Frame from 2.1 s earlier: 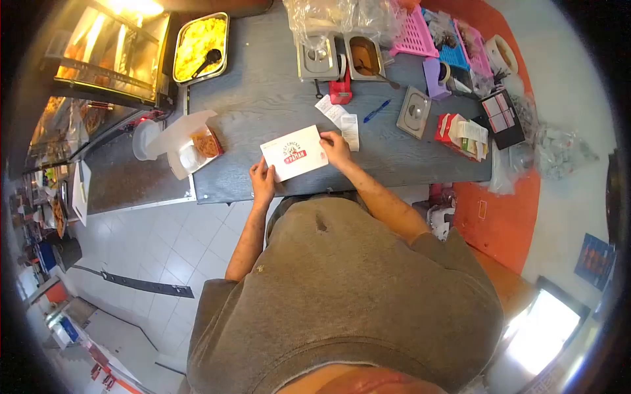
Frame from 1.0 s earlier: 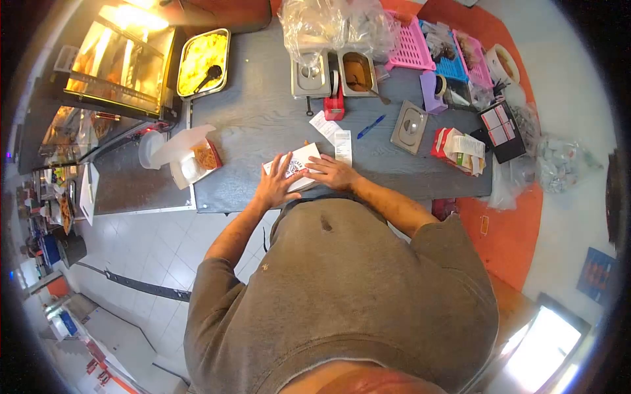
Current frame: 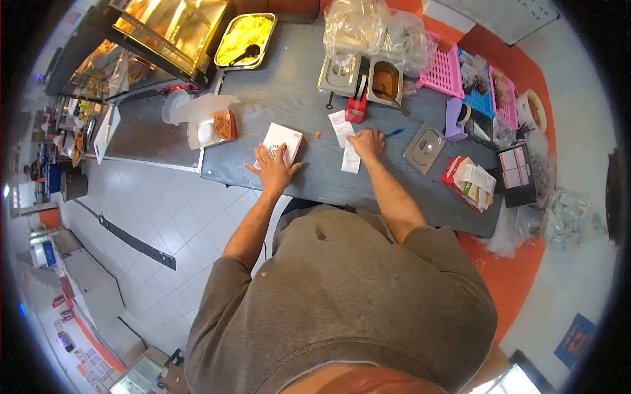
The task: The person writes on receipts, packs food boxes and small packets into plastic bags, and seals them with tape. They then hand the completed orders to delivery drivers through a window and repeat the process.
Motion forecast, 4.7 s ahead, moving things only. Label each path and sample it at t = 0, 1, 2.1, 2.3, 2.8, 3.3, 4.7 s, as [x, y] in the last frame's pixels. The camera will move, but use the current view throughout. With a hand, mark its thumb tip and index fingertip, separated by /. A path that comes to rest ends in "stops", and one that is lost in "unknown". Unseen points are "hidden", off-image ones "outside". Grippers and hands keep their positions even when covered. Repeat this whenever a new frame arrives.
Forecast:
white paper order slip: [341, 127] [341, 127] [341, 127] [341, 127] [350, 135] [337, 171] [297, 152]
blue pen: [393, 133] [393, 133] [375, 168] [365, 170] [359, 156] stops
left hand: [296, 166]/[282, 147] [341, 179]/[339, 166] [344, 188]/[346, 171] [348, 183]/[344, 166] [348, 146]/[343, 144] [336, 177]/[337, 172] [289, 183]/[284, 149]
right hand: [351, 135]/[361, 134] [369, 135]/[371, 127] [365, 162]/[369, 164] [364, 159]/[363, 149] [364, 149]/[361, 140] [349, 169]/[349, 167] [302, 152]/[307, 142]

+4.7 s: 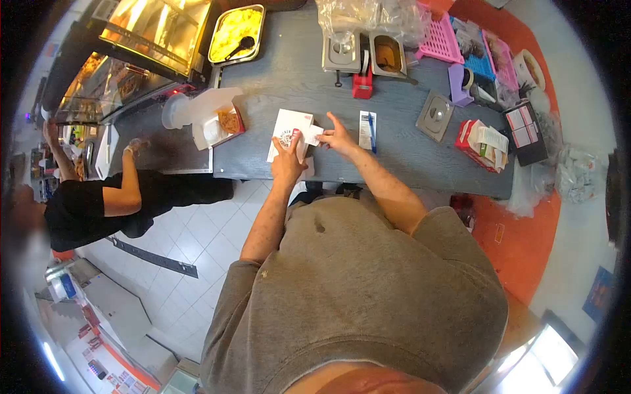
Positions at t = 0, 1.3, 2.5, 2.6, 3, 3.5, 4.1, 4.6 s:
white paper order slip: [312, 135] [310, 145] [320, 173] [335, 170] [369, 142] [351, 133] [253, 179] [244, 77]
left hand: [308, 167]/[298, 133] [303, 167]/[292, 146] [312, 148]/[313, 148] [332, 143]/[331, 141] [360, 117]/[354, 114] [347, 139]/[346, 133] [237, 176]/[236, 170] [184, 153]/[172, 145]
right hand: [317, 134]/[320, 124] [311, 144]/[311, 148] [324, 169]/[313, 156] [339, 161]/[330, 147] [370, 144]/[363, 131] [358, 128]/[359, 111] [256, 130]/[256, 131] [230, 106]/[242, 82]

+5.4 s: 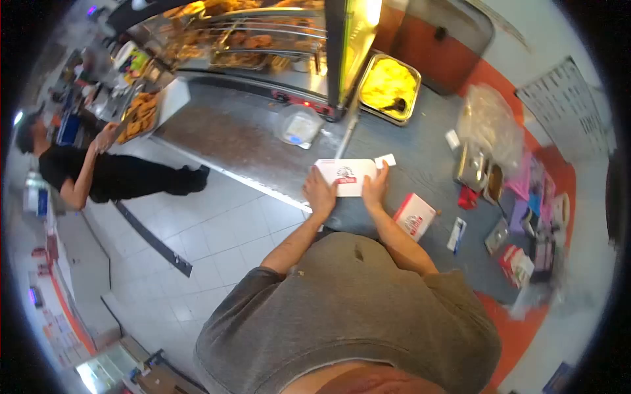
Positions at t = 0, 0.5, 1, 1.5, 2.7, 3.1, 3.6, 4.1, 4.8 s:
white and red food box: [346, 177] [351, 181] [357, 183] [358, 180] [353, 185] [352, 184] [357, 182] [361, 172] [361, 174]
white paper order slip: [385, 161] [383, 167] [388, 166] [388, 171] hidden hidden [386, 175] [378, 185] [373, 188]
left hand: [337, 182]/[313, 167] [330, 178]/[321, 171] [325, 178]/[324, 180] [324, 179]/[324, 182] [333, 203]/[354, 182] [337, 204]/[359, 188] [351, 204]/[361, 188] [366, 195]/[368, 179] [367, 194]/[368, 178]
right hand: [370, 176]/[387, 160] [367, 176]/[384, 166] [381, 173]/[388, 165] [382, 172]/[387, 167] [371, 201]/[363, 185] [372, 199]/[367, 183] [383, 184]/[385, 177] [381, 184]/[379, 185] [371, 187]/[369, 196]

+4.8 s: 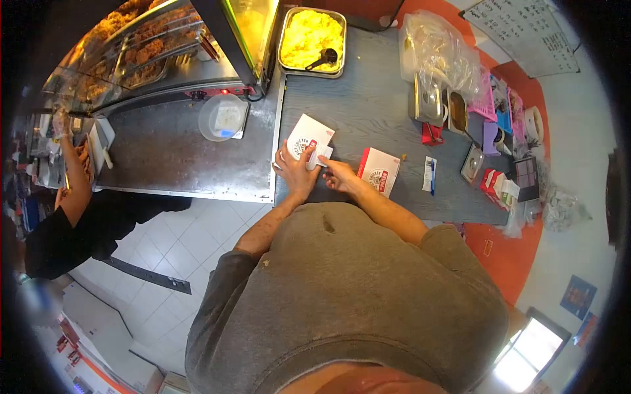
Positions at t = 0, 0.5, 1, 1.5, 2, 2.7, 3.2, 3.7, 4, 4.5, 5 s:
white and red food box: [380, 171] [380, 171] [380, 171] hidden hidden hidden hidden hidden hidden hidden [422, 195]
white and red food box: [309, 140] [314, 145] [347, 145] [383, 182] [427, 191] [442, 191] [443, 192] [444, 192] [443, 192] [443, 191] [415, 190]
receipt with black printed header: [429, 174] [429, 174] [429, 174] [429, 174] [458, 170] [441, 190] [442, 191] [444, 196] [444, 196] [442, 192] [417, 191]
left hand: [319, 165]/[314, 149] [310, 168]/[306, 143] [355, 196]/[347, 159] [391, 189]/[380, 166] [436, 197]/[426, 179] [445, 211]/[443, 190] [446, 213]/[442, 194] [446, 212]/[444, 193] [446, 212]/[442, 193] [446, 214]/[442, 191] [414, 199]/[409, 168]
right hand: [321, 156]/[322, 165] [320, 156]/[325, 152] [369, 144]/[371, 135] [419, 184]/[423, 176] [463, 187]/[464, 185] [441, 137]/[431, 133] [435, 142]/[434, 139] [438, 148]/[438, 146] [457, 162]/[454, 164] [450, 183]/[454, 174] [450, 205]/[438, 197]

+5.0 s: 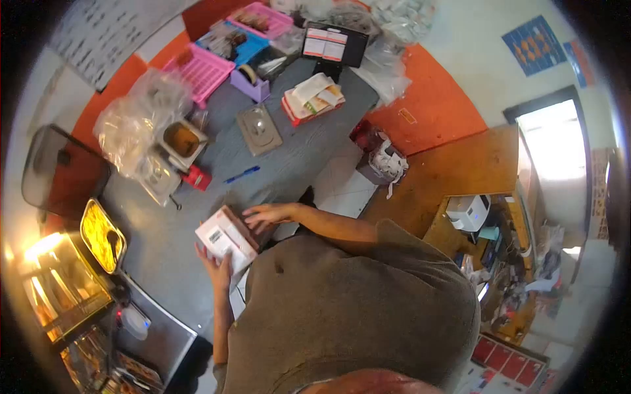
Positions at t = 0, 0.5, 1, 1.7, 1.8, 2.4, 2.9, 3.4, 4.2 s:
clear plastic bag: hidden [394, 79] [408, 77] [454, 101] [449, 103] [360, 133] [388, 153] [433, 189] [490, 124]
left hand: [226, 254]/[196, 243] [330, 178]/[297, 157] [363, 145]/[350, 136] [451, 100]/[445, 100] [441, 95]/[437, 97] [361, 157]/[356, 155] [331, 154]/[324, 168] [406, 186]/[407, 180] [419, 147]/[420, 140]
right hand: [248, 222]/[246, 217] [408, 80]/[412, 82] [428, 75]/[426, 78] [470, 93]/[465, 90] [465, 90]/[462, 89] [364, 157]/[367, 160] [438, 152]/[441, 151] [454, 191]/[468, 174] [507, 205]/[510, 201]

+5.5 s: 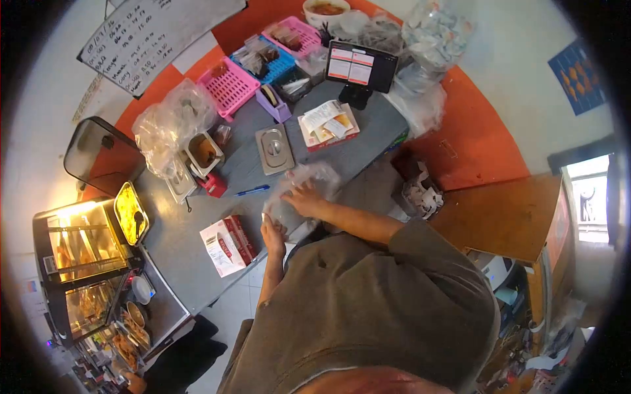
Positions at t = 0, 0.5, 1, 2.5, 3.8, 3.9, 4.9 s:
clear plastic bag: [301, 194] [280, 188] [273, 189] [268, 196] [252, 191] [250, 189] [304, 139]
food box with packets and receipt on top: [328, 124] [328, 124] [329, 125] [269, 196] [256, 192] [254, 189] [305, 148]
left hand: [263, 213]/[275, 209] [293, 186]/[285, 176] [312, 120]/[306, 126] [240, 215]/[248, 215] [227, 215]/[237, 219] [222, 210]/[230, 215] [279, 158]/[266, 141]
right hand: [294, 208]/[282, 197] [360, 100]/[366, 97] [343, 105]/[339, 109] [277, 157]/[279, 156] [257, 154]/[260, 156] [251, 155]/[254, 158] [331, 96]/[329, 90]

